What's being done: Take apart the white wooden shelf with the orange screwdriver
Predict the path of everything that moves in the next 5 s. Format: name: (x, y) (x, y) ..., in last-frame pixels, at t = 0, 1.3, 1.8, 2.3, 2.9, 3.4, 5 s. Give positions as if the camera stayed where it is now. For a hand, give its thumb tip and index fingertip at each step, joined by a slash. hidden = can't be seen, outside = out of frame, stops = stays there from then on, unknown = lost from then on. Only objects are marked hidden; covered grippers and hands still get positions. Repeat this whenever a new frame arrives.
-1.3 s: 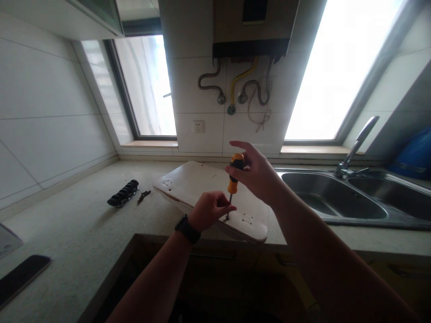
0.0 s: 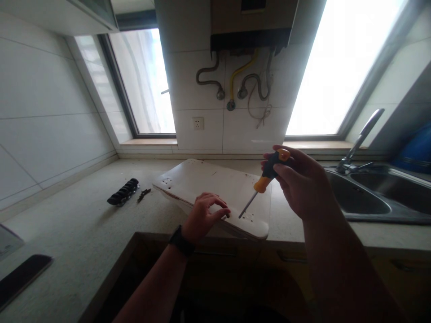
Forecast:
orange and black screwdriver: (264, 181) hidden hidden (315, 212) (296, 213) (297, 211) hidden
white wooden shelf board: (214, 190) (214, 190) (214, 190) (214, 190) (214, 190) (214, 190) (218, 181)
white wavy wooden rail: hidden (197, 215) (197, 215) (197, 215) (197, 215) (197, 215) (218, 204)
small dark screw: (228, 215) (141, 196) hidden hidden hidden hidden hidden
left hand: (231, 211)/(227, 209) (141, 202)/(145, 199) (147, 201)/(151, 198) (167, 206)/(169, 202) (166, 207)/(168, 203) (166, 206)/(168, 202) (157, 170)/(159, 167)

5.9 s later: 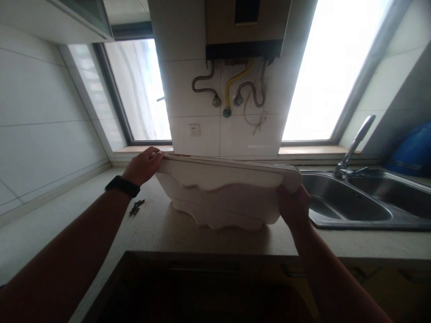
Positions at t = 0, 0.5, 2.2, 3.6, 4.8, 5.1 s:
white wavy wooden rail: (220, 178) (223, 160) hidden (219, 181) stops
left hand: (162, 153)/(161, 156) (164, 175)/(166, 174) (181, 221)/(184, 214) (170, 212)/(174, 212) (171, 218)/(173, 215) (170, 218)/(173, 214)
right hand: (275, 185)/(280, 180) (274, 168)/(274, 174) unknown

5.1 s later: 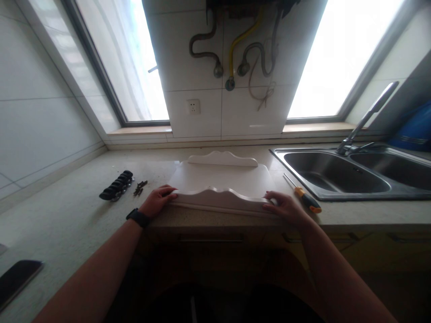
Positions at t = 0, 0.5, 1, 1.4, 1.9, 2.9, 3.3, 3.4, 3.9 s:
white wavy wooden rail: (218, 197) (221, 193) (221, 189) (222, 188) (221, 189) (222, 201) stops
left hand: (177, 196)/(179, 192) (178, 189)/(180, 188) (180, 183)/(182, 184) (177, 182)/(178, 183) (172, 182)/(176, 183) (181, 159)/(182, 158) (192, 161)/(191, 158) stops
right hand: (263, 206)/(264, 202) (266, 198)/(266, 199) (263, 192)/(261, 191) (265, 190)/(262, 190) (268, 190)/(264, 189) (263, 152)/(261, 152) (251, 164)/(252, 158) stops

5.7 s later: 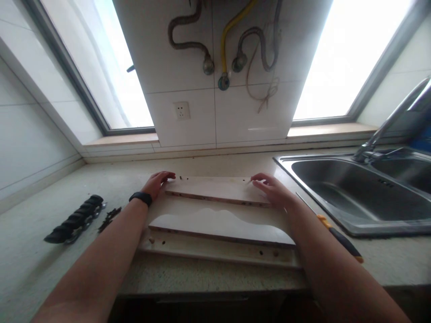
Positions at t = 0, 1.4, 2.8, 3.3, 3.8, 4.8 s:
white wooden shelf board: (218, 211) (203, 253) (142, 238) (128, 227) (99, 232) (77, 223)
white wavy wooden rail: (215, 190) (94, 209) stops
left hand: (169, 172)/(175, 175) (144, 282)/(143, 240) (75, 261)/(87, 243) (7, 262)/(37, 247) outside/(20, 251) outside

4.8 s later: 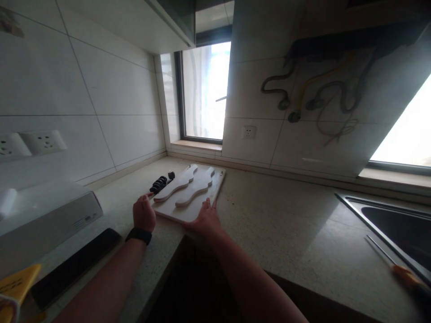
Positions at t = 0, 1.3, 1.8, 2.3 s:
left hand: (144, 197)/(153, 194) outside outside outside

